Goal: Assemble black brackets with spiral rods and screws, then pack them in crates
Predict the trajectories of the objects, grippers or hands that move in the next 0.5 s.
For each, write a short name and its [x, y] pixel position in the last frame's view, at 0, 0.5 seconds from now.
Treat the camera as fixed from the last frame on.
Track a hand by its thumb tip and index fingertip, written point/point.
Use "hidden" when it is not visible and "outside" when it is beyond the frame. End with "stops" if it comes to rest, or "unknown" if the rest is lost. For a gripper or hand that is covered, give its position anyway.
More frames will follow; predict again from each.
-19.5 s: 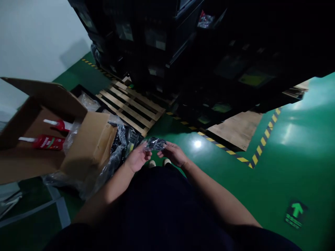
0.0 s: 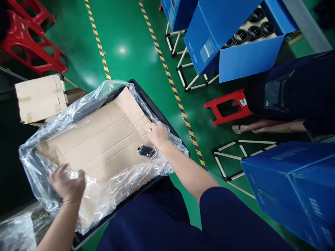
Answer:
brown cardboard sheet: [102, 146] [94, 149]
right hand: [148, 132]/[151, 128] [147, 136]/[144, 135]

